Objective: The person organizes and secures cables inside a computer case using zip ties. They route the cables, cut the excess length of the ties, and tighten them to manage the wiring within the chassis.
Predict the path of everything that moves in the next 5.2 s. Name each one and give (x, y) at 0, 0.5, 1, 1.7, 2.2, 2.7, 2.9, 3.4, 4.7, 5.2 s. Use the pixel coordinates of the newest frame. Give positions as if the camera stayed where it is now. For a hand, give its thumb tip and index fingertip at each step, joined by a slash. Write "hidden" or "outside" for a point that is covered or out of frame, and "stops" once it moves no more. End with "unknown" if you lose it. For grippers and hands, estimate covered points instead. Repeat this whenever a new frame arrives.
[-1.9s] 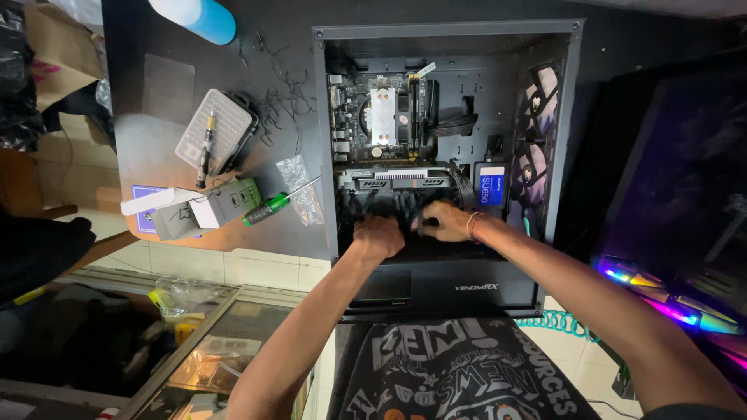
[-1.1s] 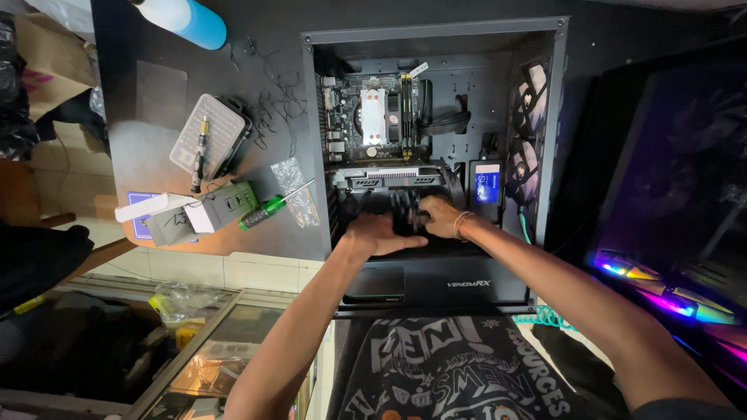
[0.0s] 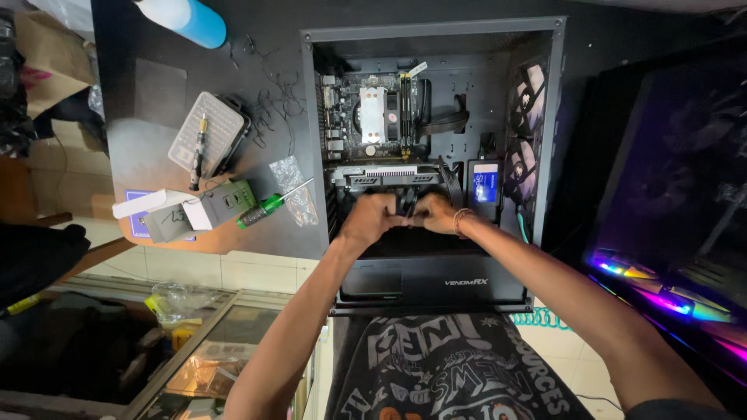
left hand: (417, 223)/(403, 220) (405, 234)/(400, 225) (409, 232)/(405, 225) (410, 232)/(404, 229) (413, 231)/(386, 225) (410, 236)/(382, 230) (411, 233)/(381, 229) (390, 224)/(380, 218) (401, 228)/(386, 225) (399, 227)/(386, 221)

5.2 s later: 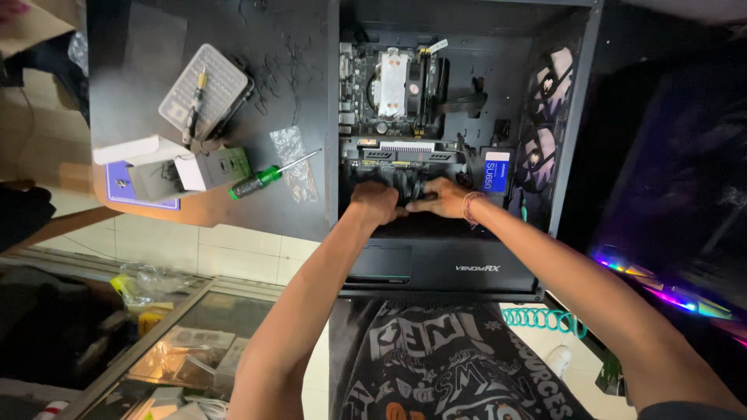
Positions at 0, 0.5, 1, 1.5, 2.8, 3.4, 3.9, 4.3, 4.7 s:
right hand: (412, 208)/(413, 202) (414, 210)/(421, 205) (407, 215)/(418, 212) (413, 210)/(424, 206) (396, 215)/(397, 209) (396, 217)/(402, 212) (397, 216)/(401, 212) (395, 222)/(405, 216) (402, 215)/(406, 214)

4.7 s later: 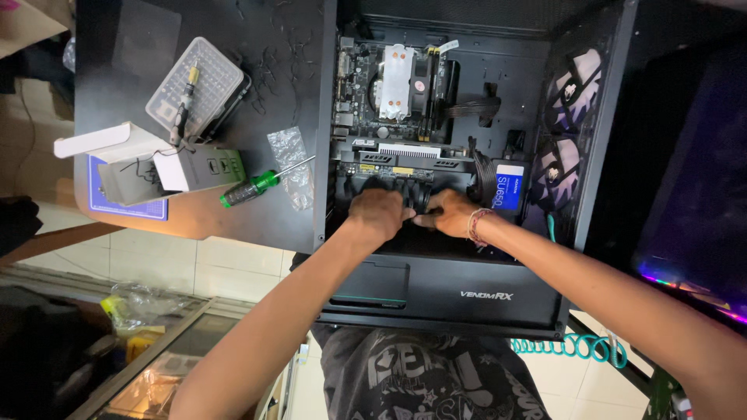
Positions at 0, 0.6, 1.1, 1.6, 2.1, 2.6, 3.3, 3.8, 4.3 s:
left hand: (412, 217)/(392, 214) (413, 225)/(393, 209) (412, 229)/(391, 204) (419, 213)/(411, 205) (416, 219)/(412, 212) (407, 209)/(392, 203) (415, 208)/(413, 210) (407, 208)/(403, 211) (415, 209)/(398, 202)
right hand: (414, 222)/(418, 221) (415, 227)/(422, 221) (416, 228)/(418, 223) (421, 227)/(424, 219) (426, 229)/(420, 225) (433, 204)/(428, 217) (427, 186)/(427, 196) (430, 188)/(423, 193) (419, 222)/(419, 226)

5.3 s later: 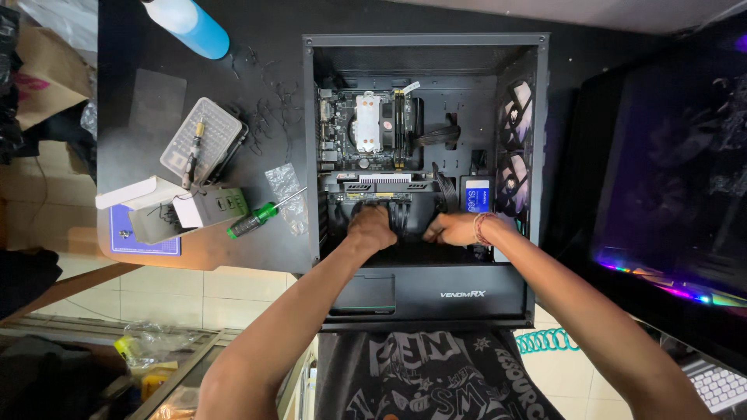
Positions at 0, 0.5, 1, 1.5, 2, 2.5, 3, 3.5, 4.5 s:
black computer case: (426, 183) (426, 183) (426, 183) (426, 183) (426, 183) (426, 183) (427, 182) (417, 192) (500, 160)
left hand: (392, 237)/(384, 225) (401, 240)/(380, 218) (397, 237)/(380, 218) (383, 231)/(380, 231) (363, 218)/(366, 218) (300, 227)/(307, 228) (301, 235)/(305, 241) (303, 209)/(321, 217) (474, 295)/(419, 230)
right hand: (437, 242)/(424, 244) (421, 238)/(411, 236) (412, 239)/(406, 239) (404, 239)/(408, 236) (409, 248)/(410, 252) (327, 247)/(330, 244) (312, 253)/(331, 255) (356, 278)/(376, 279) (594, 247)/(601, 218)

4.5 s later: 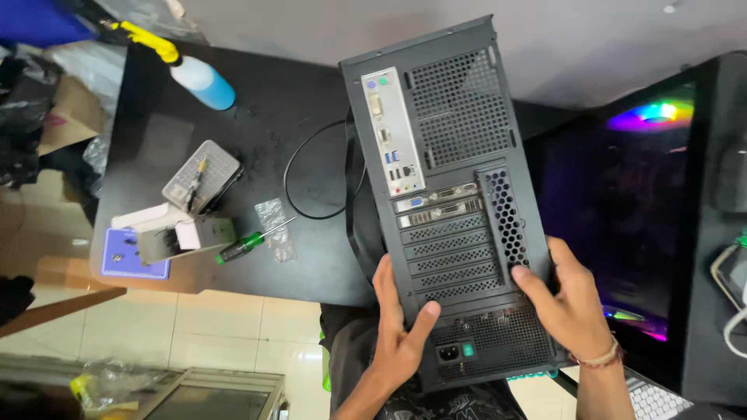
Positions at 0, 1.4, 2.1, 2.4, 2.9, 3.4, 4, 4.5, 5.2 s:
black computer case: (449, 204) (491, 259) stops
bundle of black cables: (367, 246) (367, 246) (424, 273) (425, 276) (418, 274) (415, 277) (413, 280) (418, 279) (419, 277)
left hand: (429, 304)/(389, 255) (377, 305)/(384, 300) (419, 284)/(413, 269) (412, 290)/(406, 280) (407, 290)/(414, 283) (398, 287)/(395, 283) (390, 292)/(394, 295) (410, 310)/(416, 292) (409, 311)/(415, 286)
right hand: (520, 270)/(526, 249) (424, 351)/(434, 326) (385, 337)/(379, 327) (399, 327)/(397, 314) (402, 327)/(400, 316) (402, 327)/(400, 316) (405, 335)/(415, 312) (414, 332)/(420, 311) (409, 331)/(415, 307)

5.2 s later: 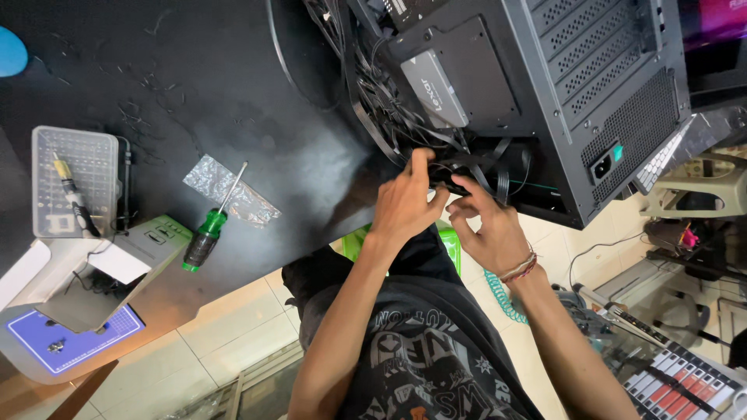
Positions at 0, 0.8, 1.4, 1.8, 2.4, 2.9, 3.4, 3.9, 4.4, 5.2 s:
black computer case: (514, 72) (514, 72) (514, 72) (514, 72) (514, 72) (514, 72) (514, 72) (498, 30) (483, 12) (416, 39)
left hand: (441, 191)/(432, 161) (437, 182)/(437, 154) (442, 179)/(453, 164) (442, 177)/(443, 159) (435, 189)/(449, 160) (439, 191)/(448, 168) (400, 179)/(397, 176) (413, 169)/(393, 164) (418, 158)/(403, 152) (368, 183)/(357, 182)
right hand: (454, 211)/(450, 181) (453, 217)/(448, 185) (452, 217)/(448, 184) (450, 218)/(449, 184) (452, 217)/(446, 186) (452, 219)/(448, 185) (465, 252)/(459, 235) (523, 134)/(494, 139) (537, 126)/(496, 127) (556, 74)/(548, 86)

